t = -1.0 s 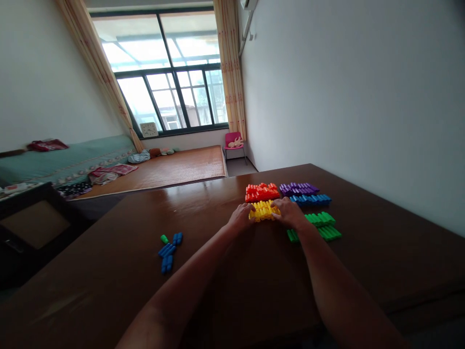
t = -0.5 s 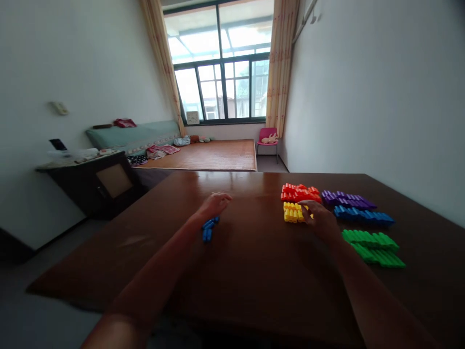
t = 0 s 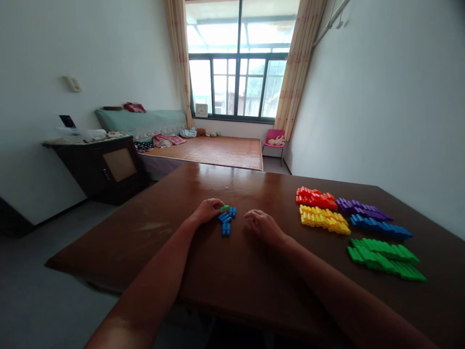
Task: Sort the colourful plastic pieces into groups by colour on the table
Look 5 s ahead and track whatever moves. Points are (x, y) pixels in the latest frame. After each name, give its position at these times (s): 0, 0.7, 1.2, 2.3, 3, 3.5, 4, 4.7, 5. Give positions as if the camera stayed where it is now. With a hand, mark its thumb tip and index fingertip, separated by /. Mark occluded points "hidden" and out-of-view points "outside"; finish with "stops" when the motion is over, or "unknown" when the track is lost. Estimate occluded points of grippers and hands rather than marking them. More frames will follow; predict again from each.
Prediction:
small green plastic piece: (225, 208) (263, 221) (313, 234) hidden hidden hidden hidden hidden hidden
blue plastic piece: (232, 211) (232, 210) (231, 209) (409, 220) hidden hidden hidden hidden hidden
blue plastic piece: (226, 230) (226, 230) (226, 230) (226, 230) (226, 230) (226, 230) (259, 231) (280, 241) (381, 209)
blue plastic piece: (225, 218) (225, 218) (225, 218) (225, 218) (225, 218) (246, 217) (245, 219) (247, 216) (270, 211)
left hand: (223, 211)/(225, 207) (229, 214)/(237, 215) (228, 212)/(229, 208) (328, 224)/(324, 221) (222, 231)/(220, 217) (242, 223)/(241, 216) (245, 217)/(246, 214) (247, 222)/(249, 215) (269, 216)/(274, 209)
right hand: (251, 221)/(244, 218) (263, 226)/(259, 216) (314, 241)/(309, 229) (402, 227)/(396, 211) (409, 222)/(396, 211) (307, 214)/(299, 213) (255, 235)/(257, 227) (281, 252)/(274, 237) (363, 217)/(362, 205)

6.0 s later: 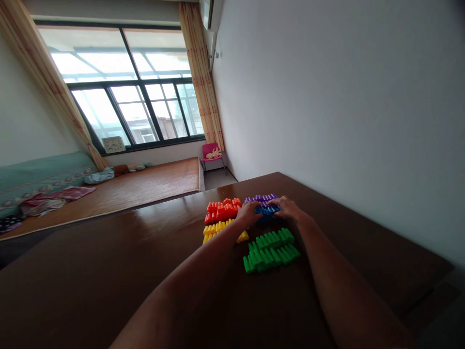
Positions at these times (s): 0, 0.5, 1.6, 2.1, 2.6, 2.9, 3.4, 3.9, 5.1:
left hand: (261, 216)/(261, 206) (241, 220)/(243, 212) (159, 259)/(165, 256) (160, 259)/(166, 256) (159, 258)/(165, 256) (159, 258)/(165, 256) (159, 258)/(165, 256) (159, 258)/(165, 255) (158, 257)/(165, 260)
right hand: (274, 216)/(269, 204) (296, 189)/(291, 191) (253, 209)/(263, 202) (260, 205)/(261, 202) (263, 211)/(261, 208) (264, 207)/(263, 203) (268, 217)/(267, 212) (276, 208)/(277, 204) unknown

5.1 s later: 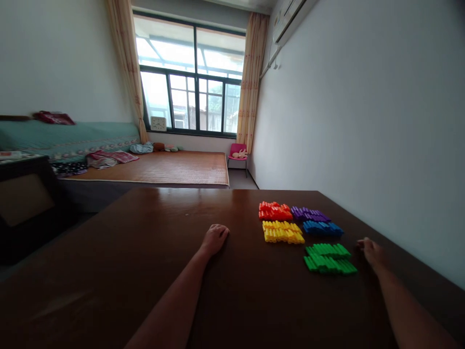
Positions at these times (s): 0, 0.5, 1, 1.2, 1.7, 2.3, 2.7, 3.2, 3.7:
bunch of yellow plastic pieces: (283, 233) (283, 233) (283, 233) (285, 230) (284, 232) (245, 236) (210, 234) (184, 238) (184, 237)
bunch of blue plastic pieces: (323, 229) (323, 229) (323, 229) (323, 229) (307, 228) (258, 225) (226, 220) (192, 223) (184, 218)
bunch of green plastic pieces: (329, 259) (329, 259) (329, 259) (329, 259) (322, 258) (264, 262) (230, 272) (207, 274) (190, 266)
left hand: (229, 230)/(230, 234) (228, 230)/(229, 233) (262, 226)/(261, 216) (279, 241)/(279, 223) (280, 248)/(281, 228) (237, 258)/(241, 235) (203, 242)/(204, 231) (178, 226)/(183, 221) (175, 221)/(181, 220)

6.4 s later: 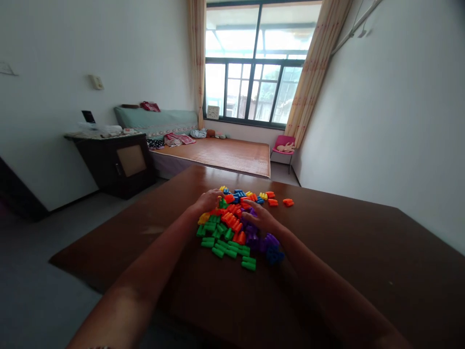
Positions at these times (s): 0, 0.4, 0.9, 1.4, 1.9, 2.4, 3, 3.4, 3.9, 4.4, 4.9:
bunch of yellow plastic pieces: (205, 218) (213, 220) (216, 227) (214, 227) (233, 235) (252, 242) (253, 246) (253, 246) (251, 242) (254, 239) (251, 211)
bunch of blue plastic pieces: (238, 195) (238, 195) (238, 195) (238, 195) (238, 195) (238, 195) (238, 195) (289, 203) (276, 213) (276, 213) hidden
bunch of green plastic pieces: (222, 241) (222, 241) (227, 258) (225, 264) (231, 278) (235, 289) (229, 282) (229, 282) (229, 282) (244, 254) (262, 221)
bunch of orange plastic pieces: (233, 218) (236, 221) (238, 238) (272, 271) (272, 271) (272, 271) (272, 271) (272, 271) (272, 271) (282, 270) (301, 260)
bunch of purple plastic pieces: (255, 235) (258, 230) (251, 212) (251, 216) (263, 225) (290, 243) (306, 257) stops
right hand: (245, 215)/(243, 201) (264, 258)/(260, 227) (238, 214)/(232, 202) (281, 191)/(279, 190) (278, 202)/(278, 200) (295, 210)/(292, 207) (316, 201)/(305, 204) (306, 204)/(295, 206) (310, 202)/(300, 205) (316, 225)/(310, 223) (316, 221)/(310, 215)

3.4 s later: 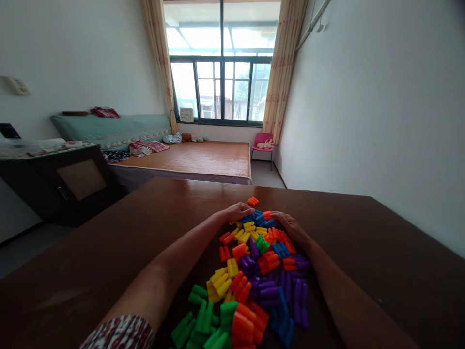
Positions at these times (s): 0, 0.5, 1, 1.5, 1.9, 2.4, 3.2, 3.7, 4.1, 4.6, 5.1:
bunch of yellow plastic pieces: (221, 282) (216, 281) (216, 280) (215, 237) (214, 241) hidden hidden hidden hidden hidden hidden
bunch of blue plastic pieces: (259, 219) (249, 231) (249, 231) hidden hidden hidden hidden hidden hidden hidden hidden
bunch of green plastic pieces: (204, 322) (204, 322) (216, 289) (234, 242) (217, 264) (228, 238) (220, 245) stops
bunch of orange plastic pieces: (247, 315) (247, 315) (254, 322) (276, 302) (276, 302) (242, 270) (237, 270) stops
bunch of purple plastic pieces: (276, 286) (276, 286) (276, 286) (276, 286) (297, 294) (276, 266) (266, 265) stops
left hand: (255, 213)/(256, 216) (216, 282)/(232, 265) outside (246, 263)/(258, 254) (188, 301)/(202, 256) (234, 267)/(240, 246) (205, 221)/(211, 217) (206, 223)/(210, 219) (209, 226)/(219, 218) (217, 231)/(232, 226) (227, 231)/(242, 223)
right hand: (280, 215)/(270, 217) (282, 217)/(273, 219) (294, 241)/(287, 238) (293, 236)/(287, 227) (313, 346)/(299, 275) (258, 251)/(253, 242) (251, 205)/(248, 203) (280, 222)/(276, 217) (282, 227)/(278, 222) stops

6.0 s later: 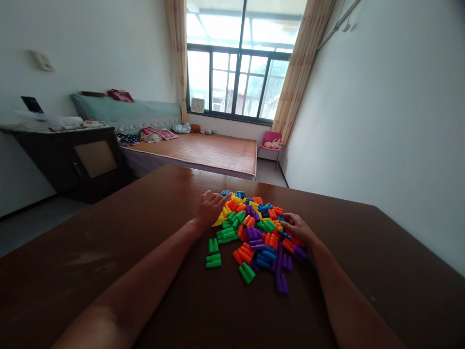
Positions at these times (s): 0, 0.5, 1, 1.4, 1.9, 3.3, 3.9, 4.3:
orange plastic piece: (277, 210) (277, 210) (294, 220) stops
purple plastic piece: hidden hidden hidden hidden hidden (266, 216) (301, 211) (299, 207)
left hand: (223, 204)/(231, 195) (211, 200)/(215, 197) stops
right hand: (283, 222)/(282, 217) (294, 215)/(293, 218) (292, 223)/(295, 217) (292, 222)/(291, 219) (262, 231)/(262, 226) (270, 217)/(269, 214) (305, 213)/(307, 211) (305, 211)/(304, 209)

